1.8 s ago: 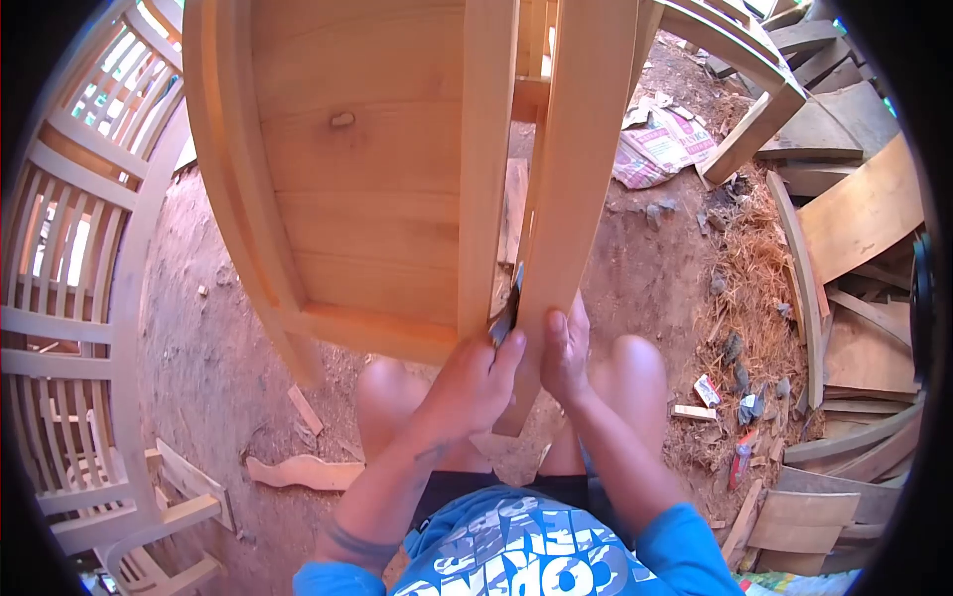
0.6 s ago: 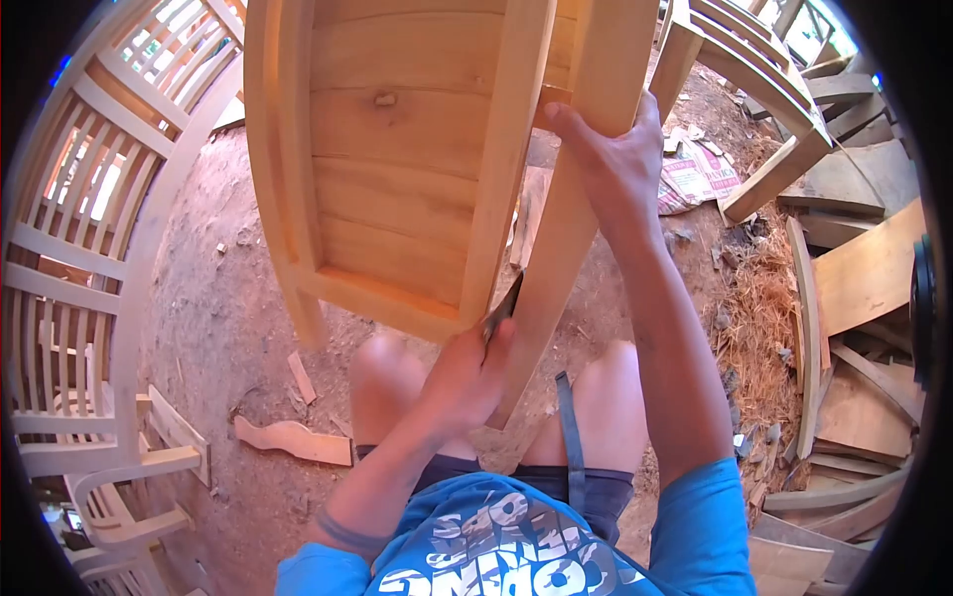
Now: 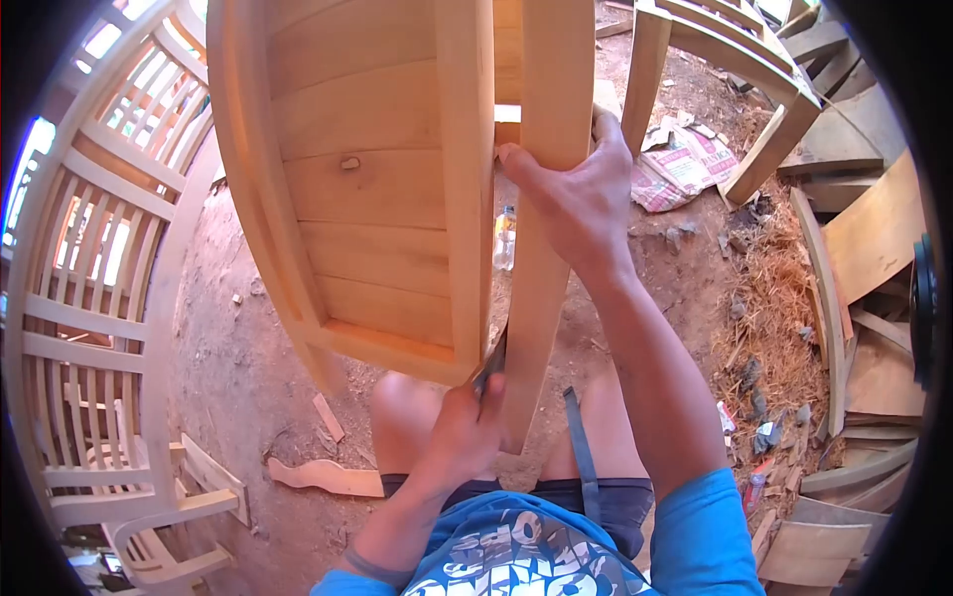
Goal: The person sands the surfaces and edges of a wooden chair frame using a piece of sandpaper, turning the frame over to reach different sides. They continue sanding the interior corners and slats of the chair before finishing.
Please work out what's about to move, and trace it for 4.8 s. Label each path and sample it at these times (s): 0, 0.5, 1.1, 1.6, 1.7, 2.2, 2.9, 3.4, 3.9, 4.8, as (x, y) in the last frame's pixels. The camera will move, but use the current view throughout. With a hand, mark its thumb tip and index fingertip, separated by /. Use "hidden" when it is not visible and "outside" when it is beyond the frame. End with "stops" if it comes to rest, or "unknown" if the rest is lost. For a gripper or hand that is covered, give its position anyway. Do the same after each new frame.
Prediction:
wooden chair frame with plank panel: (410, 171) (435, 167) (449, 153) (439, 134) (436, 136) (466, 132) (509, 121) (495, 124) (448, 143) (424, 145)
left hand: (503, 365)/(510, 371) (511, 361)/(511, 377) (516, 347)/(522, 368) (510, 360)/(516, 377) (510, 351)/(517, 376) (498, 358)/(509, 368) (490, 364)/(500, 396) (493, 373)/(493, 372) (500, 370)/(510, 399) (502, 372)/(513, 388)
right hand: (515, 151)/(558, 118) (516, 144)/(572, 106) (526, 147)/(570, 111) (527, 147)/(577, 107) (524, 149)/(572, 109) (521, 153)/(579, 112) (529, 154)/(586, 108) (531, 154)/(581, 106) (515, 153)/(579, 109) (499, 168)/(573, 106)

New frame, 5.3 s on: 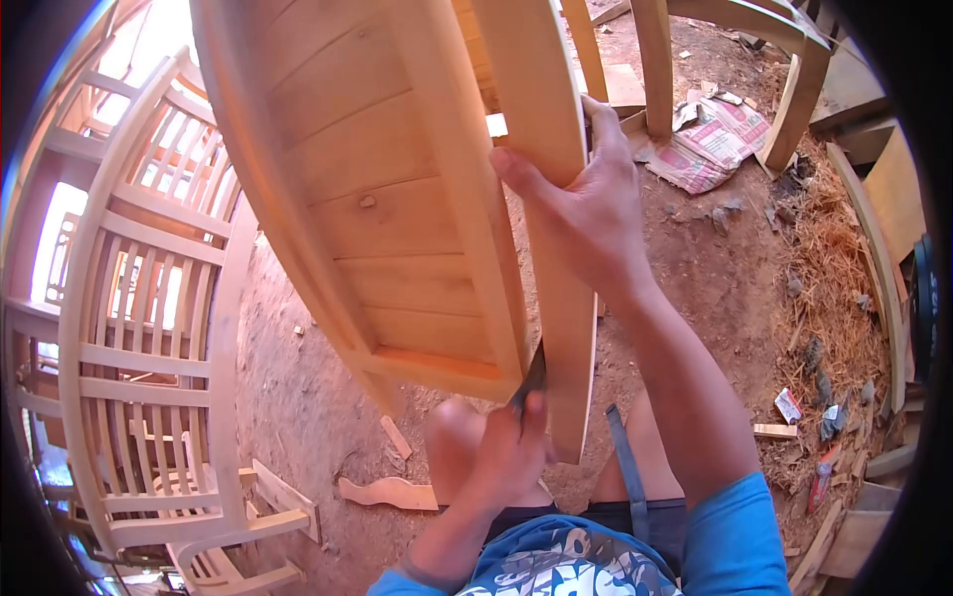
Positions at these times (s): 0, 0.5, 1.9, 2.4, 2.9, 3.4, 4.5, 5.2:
wooden chair frame with plank panel: (424, 186) (435, 193) (412, 214) (409, 217) (426, 206) (431, 189) (426, 134) (465, 251)
folded dark sandpaper: (530, 381) (529, 373) (539, 367) (538, 370) (540, 363) (542, 365) (541, 373) (435, 434)
left hand: (542, 387)/(548, 421) (545, 371)/(549, 384) (540, 396)/(538, 372) (541, 389)/(537, 368) (543, 392)/(540, 364) (545, 402)/(536, 363) (550, 385)/(550, 371) (407, 453)/(427, 452)
right hand: (505, 162)/(557, 112) (504, 163)/(560, 112) (489, 156)/(540, 117) (498, 128)/(537, 129) (557, 101)/(557, 120) (567, 107)/(562, 127) (545, 121)/(561, 117) (573, 109)/(573, 101)

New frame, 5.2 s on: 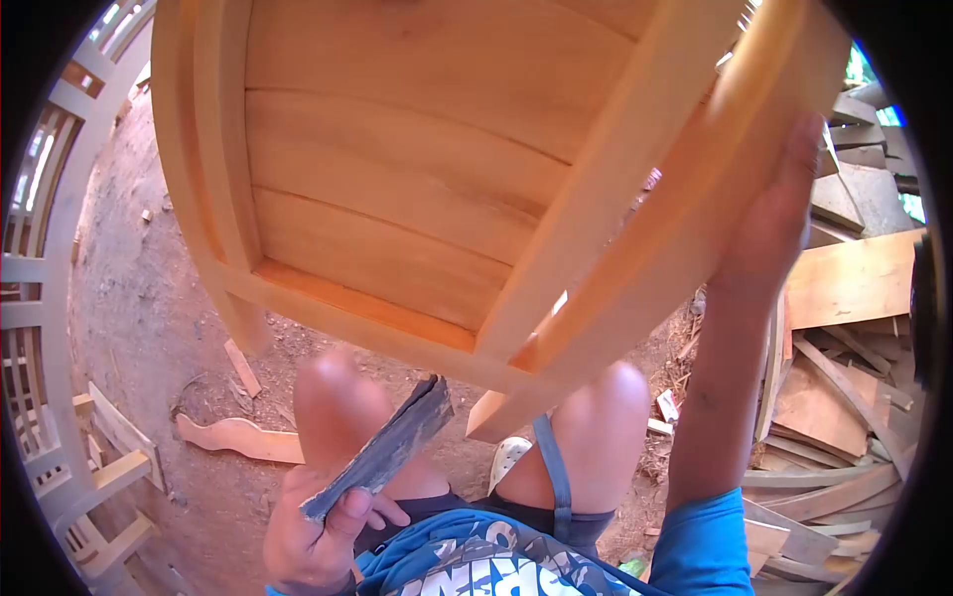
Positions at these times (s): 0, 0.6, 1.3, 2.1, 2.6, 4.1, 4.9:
wooden chair frame with plank panel: (476, 149) (488, 174) (479, 188) (676, 39) (722, 56) (806, 30) (808, 26)
folded dark sandpaper: (381, 448) (354, 400) (387, 440) (507, 332) (633, 251) (725, 30) (749, 45)
left hand: (351, 496)/(360, 471) (346, 405)/(362, 386) (379, 453)/(393, 415) (465, 391)/(517, 342) (560, 419)/(625, 320) (689, 77)/(717, 56) (716, 143)/(727, 114)
right hand: (814, 125)/(761, 89) (833, 136)/(790, 101) (820, 126)/(772, 84) (817, 115)/(763, 88) (812, 113)/(768, 95) (824, 129)/(775, 105) (828, 132)/(779, 105)

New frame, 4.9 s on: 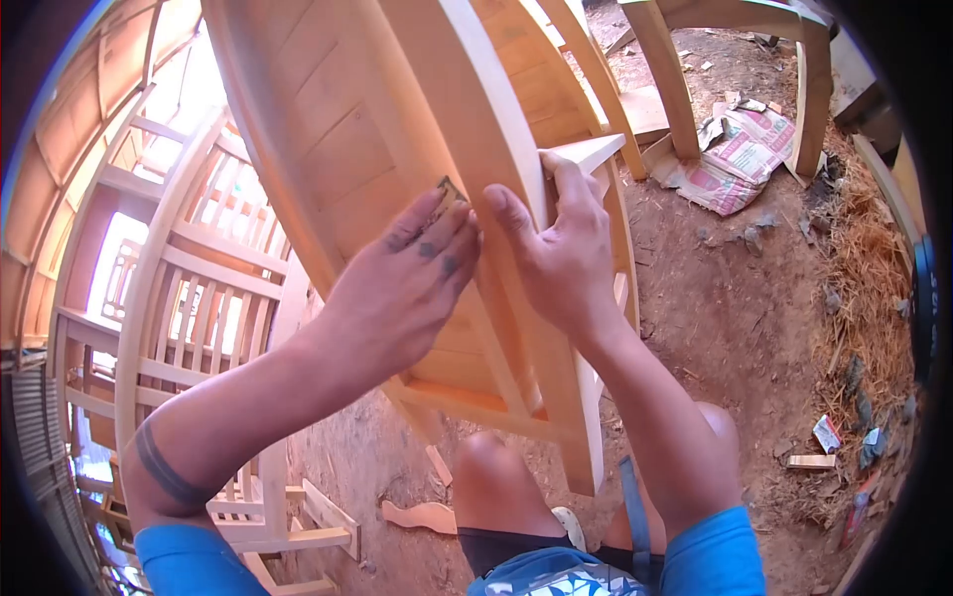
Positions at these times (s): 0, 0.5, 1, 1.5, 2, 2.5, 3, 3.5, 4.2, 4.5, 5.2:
wooden chair frame with plank panel: (432, 156) (425, 169) (437, 129) (442, 207) (422, 197) (398, 188) (312, 138) (298, 157) (382, 189) (366, 142) (412, 203)
folded dark sandpaper: (447, 201) (454, 218) (434, 181) (400, 130) (340, 15) (349, 26) hidden hidden (449, 219) (421, 191) (354, 214)
left hand: (437, 284)/(473, 240) (435, 276)/(473, 225) (410, 252)/(456, 208) (403, 200)/(432, 159) (342, 100)/(369, 64) (348, 75)/(378, 41) (421, 188)/(422, 166) (356, 184)/(360, 164) (418, 249)/(437, 199) (408, 245)/(431, 192) (366, 292)/(361, 225)
right hand: (489, 191)/(536, 162) (484, 195)/(537, 161) (484, 195)/(537, 164) (484, 197)/(535, 164) (484, 197)/(534, 166) (491, 191)/(536, 164) (526, 190)/(526, 172) (495, 195)/(521, 175) (485, 194)/(528, 162) stops

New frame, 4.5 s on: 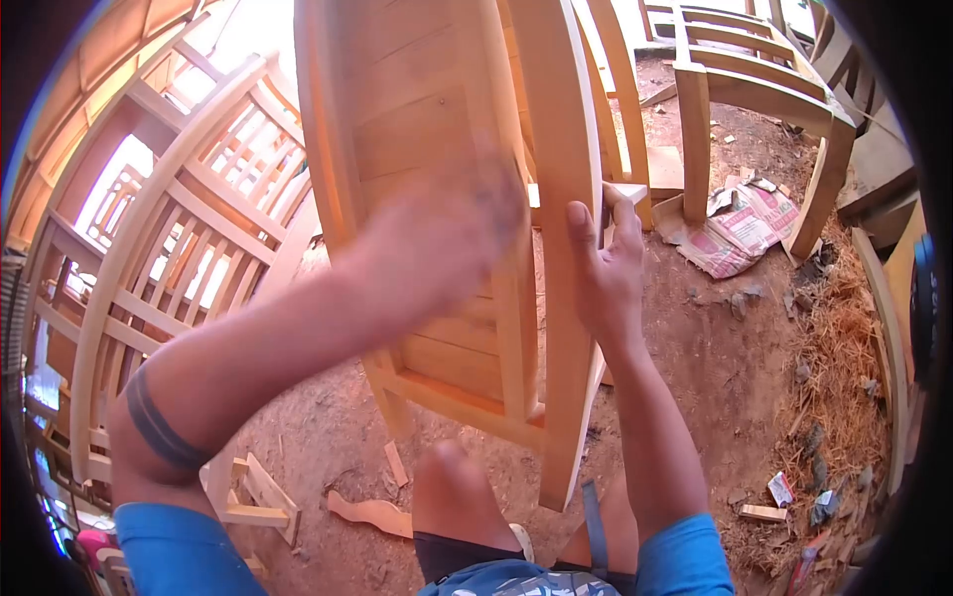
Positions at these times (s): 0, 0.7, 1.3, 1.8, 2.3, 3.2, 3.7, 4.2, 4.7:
wooden chair frame with plank panel: (462, 127) (485, 195) (419, 178) (474, 242) (457, 170) (438, 86) (458, 149) (502, 127) (455, 211)
folded dark sandpaper: (503, 186) (438, 187) (479, 123) (474, 78) (511, 243) (482, 130) (517, 299) (507, 259) (530, 312)
left hand: (479, 230)/(511, 190) (424, 264)/(445, 199) (519, 187)/(496, 115) (491, 137)/(490, 77) (464, 267)/(525, 242) (445, 187)/(496, 150) (475, 345)/(530, 311) (495, 347)/(540, 302) (496, 362)/(531, 324)

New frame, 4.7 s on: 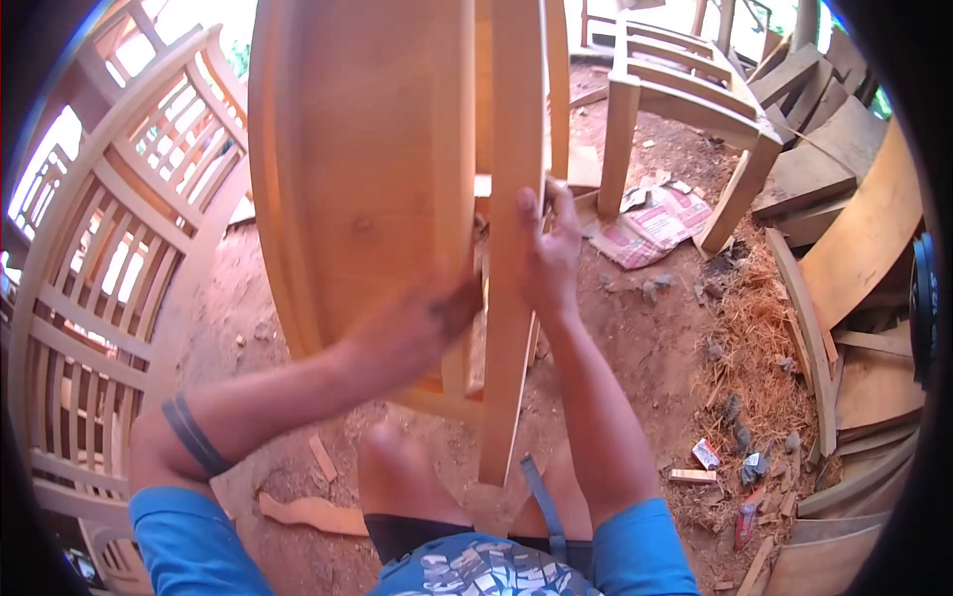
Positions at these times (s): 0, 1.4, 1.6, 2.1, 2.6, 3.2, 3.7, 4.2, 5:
wooden chair frame with plank panel: (410, 194) (418, 224) (424, 226) (424, 236) (422, 242) (427, 163) (407, 208) (376, 198) (384, 197)
folded dark sandpaper: (474, 291) (476, 254) (476, 262) (471, 343) (468, 328) (475, 224) (412, 318) (370, 385) (366, 426)
left hand: (441, 339)/(474, 302) (440, 325)/(475, 291) (443, 323)/(471, 291) (447, 374)/(470, 344) (444, 380)/(460, 352) (440, 263)/(466, 246) outside (366, 416)/(372, 381) (359, 453)/(371, 415)
right hand: (518, 191)/(532, 182) (519, 192)/(532, 185) (518, 194)/(532, 188) (515, 194)/(533, 185) (514, 196)/(530, 187) (520, 190)/(532, 183) (523, 192)/(552, 171) (405, 128)/(468, 80) (490, 117)/(481, 95)

